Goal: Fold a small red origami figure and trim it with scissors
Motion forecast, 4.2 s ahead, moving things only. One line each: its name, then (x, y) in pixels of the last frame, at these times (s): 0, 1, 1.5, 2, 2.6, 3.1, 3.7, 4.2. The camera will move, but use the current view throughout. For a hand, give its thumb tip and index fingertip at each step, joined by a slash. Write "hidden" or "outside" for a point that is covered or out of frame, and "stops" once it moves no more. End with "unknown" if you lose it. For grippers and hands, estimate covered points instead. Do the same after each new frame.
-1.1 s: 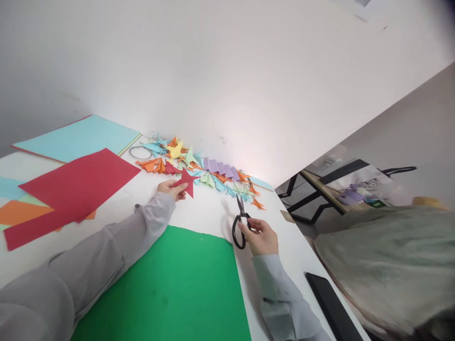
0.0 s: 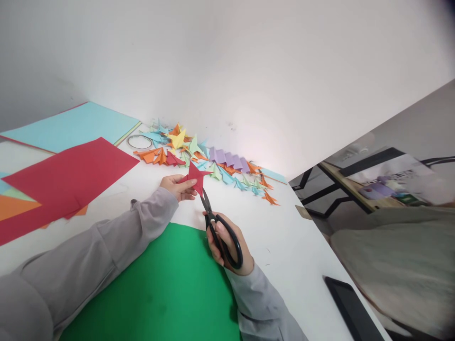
right hand: (215, 222)/(202, 213) (210, 219)/(201, 212) (209, 219)/(200, 212) (208, 219)/(200, 212) stops

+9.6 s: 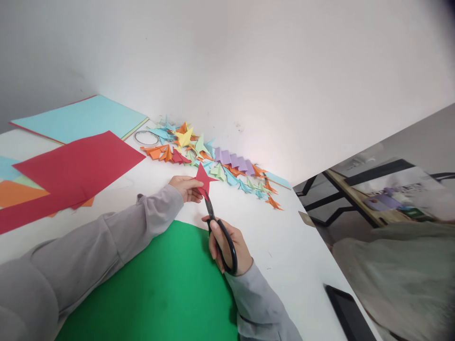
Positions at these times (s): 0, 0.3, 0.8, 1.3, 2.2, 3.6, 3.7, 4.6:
black scissors: (216, 229) (216, 229) (216, 229) (215, 229) (216, 229) (245, 212) (244, 212) (255, 217)
left hand: (205, 184)/(203, 187) (204, 185)/(203, 187) (205, 185)/(203, 188) (204, 184)/(203, 187) (204, 185)/(203, 187) (203, 184)/(200, 178) (202, 184)/(199, 178) (203, 173)/(203, 181)
right hand: (210, 219)/(200, 217) (210, 219)/(200, 217) (209, 219)/(199, 217) (209, 220)/(200, 219) (208, 219)/(200, 221) (249, 222)/(244, 214) (250, 221)/(245, 213) (209, 188)/(205, 200)

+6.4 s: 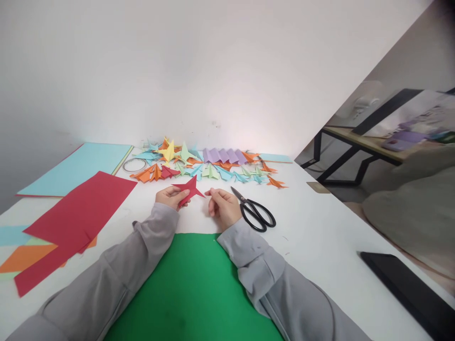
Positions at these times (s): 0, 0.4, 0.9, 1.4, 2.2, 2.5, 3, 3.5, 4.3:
small red origami figure: (190, 189) (201, 197) (204, 194) (208, 194) (208, 198) stops
left hand: (193, 189)/(183, 192) (201, 196)/(195, 197) (203, 206)/(201, 195) (206, 206)/(206, 201) (205, 200)/(200, 201) (204, 197)/(195, 200) stops
right hand: (209, 188)/(206, 194) (199, 198)/(202, 200) (204, 193)/(206, 197) (203, 195)/(205, 200) (204, 203)/(204, 203) (203, 204)/(203, 202) (202, 205)/(201, 201) (202, 204)/(200, 203) (200, 205)/(201, 206)

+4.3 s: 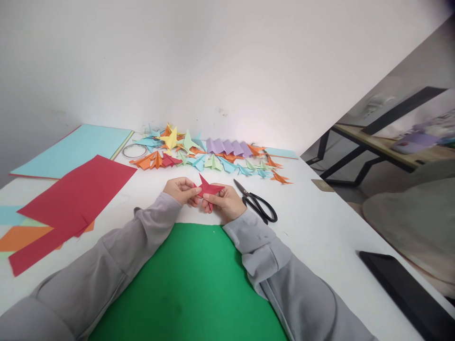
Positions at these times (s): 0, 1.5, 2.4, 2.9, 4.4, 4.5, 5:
right hand: (202, 195)/(203, 196) (200, 195)/(203, 207) (203, 194)/(205, 205) (203, 191)/(204, 201) (202, 192)/(203, 196) stops

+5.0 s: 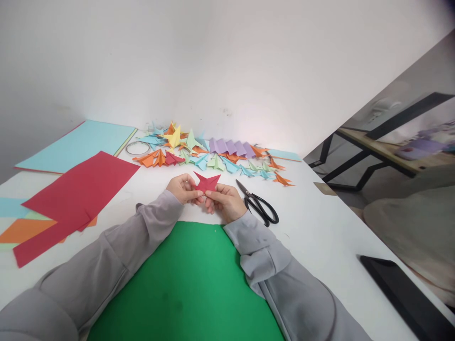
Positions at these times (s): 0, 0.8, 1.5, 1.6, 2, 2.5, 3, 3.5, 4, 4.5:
left hand: (208, 193)/(194, 185) (209, 190)/(194, 185) (208, 193)/(197, 184) (207, 191)/(198, 183) (200, 184)/(199, 180) (210, 192)/(201, 183) (208, 189)/(199, 184) (206, 193)/(202, 190) (207, 198)/(201, 193) (207, 194)/(206, 192)
right hand: (204, 192)/(205, 196) (204, 192)/(204, 195) (206, 193)/(206, 198) (205, 193)/(206, 198) (205, 193)/(205, 197) (205, 191)/(205, 198) (208, 185)/(208, 192) (204, 184)/(206, 190) (209, 183)/(209, 188) (209, 184)/(208, 186)

